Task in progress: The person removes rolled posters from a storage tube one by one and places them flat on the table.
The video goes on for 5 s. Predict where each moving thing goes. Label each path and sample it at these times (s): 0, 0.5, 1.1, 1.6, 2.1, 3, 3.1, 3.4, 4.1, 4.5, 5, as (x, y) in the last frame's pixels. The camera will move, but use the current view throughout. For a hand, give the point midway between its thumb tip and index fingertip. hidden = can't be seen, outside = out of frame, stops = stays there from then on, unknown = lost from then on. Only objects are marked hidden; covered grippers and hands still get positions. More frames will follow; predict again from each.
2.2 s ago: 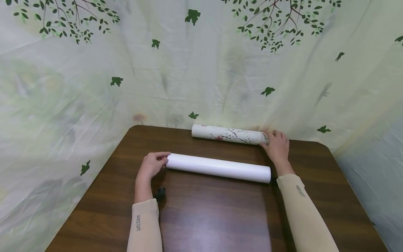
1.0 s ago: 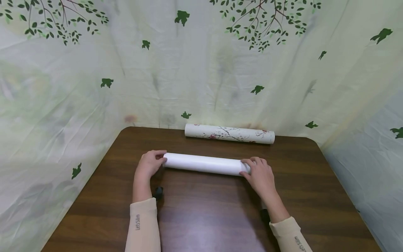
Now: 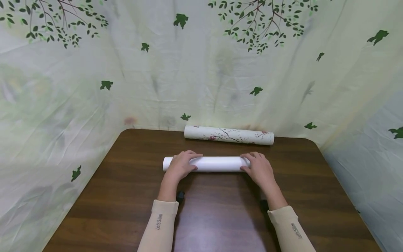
racing poster with white back: (212, 164) (217, 162) (223, 166) (225, 170) (229, 181) (229, 183) (228, 184) (228, 184) (226, 186) stops
left hand: (194, 161) (198, 161) (206, 166) (211, 175) (221, 191) (227, 176) (228, 175) (229, 176) (222, 181) (222, 181) (216, 182)
right hand: (235, 162) (240, 156) (234, 165) (234, 166) (233, 166) (227, 170) (226, 170) (226, 170) (231, 170) (235, 172) (242, 173)

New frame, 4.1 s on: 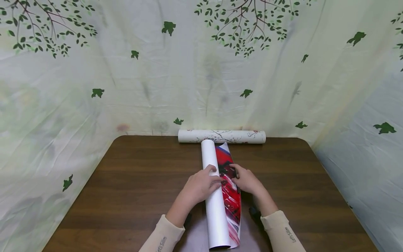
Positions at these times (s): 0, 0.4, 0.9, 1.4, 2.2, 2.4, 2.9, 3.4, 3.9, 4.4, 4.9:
left hand: (216, 183) (215, 184) (209, 185) (206, 186) (201, 187) (199, 188) (194, 190) (192, 186) (188, 188) (186, 189) (181, 187)
right hand: (225, 173) (228, 174) (235, 175) (241, 174) (247, 173) (247, 173) (250, 174) (255, 173) (258, 174) (260, 173) (263, 174)

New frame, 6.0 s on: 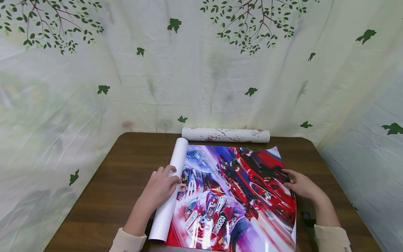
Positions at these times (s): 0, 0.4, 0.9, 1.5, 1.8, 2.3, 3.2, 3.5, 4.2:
racing poster with white back: (226, 192) (225, 192) (223, 192) (219, 193) (218, 191) (221, 182) (220, 187) (221, 191) (220, 191)
left hand: (174, 184) (170, 185) (163, 182) (146, 179) (144, 176) (140, 170) (138, 173) (142, 177) (145, 179)
right hand: (277, 177) (278, 178) (280, 177) (279, 181) (281, 178) (291, 175) (293, 180) (289, 183) (288, 185)

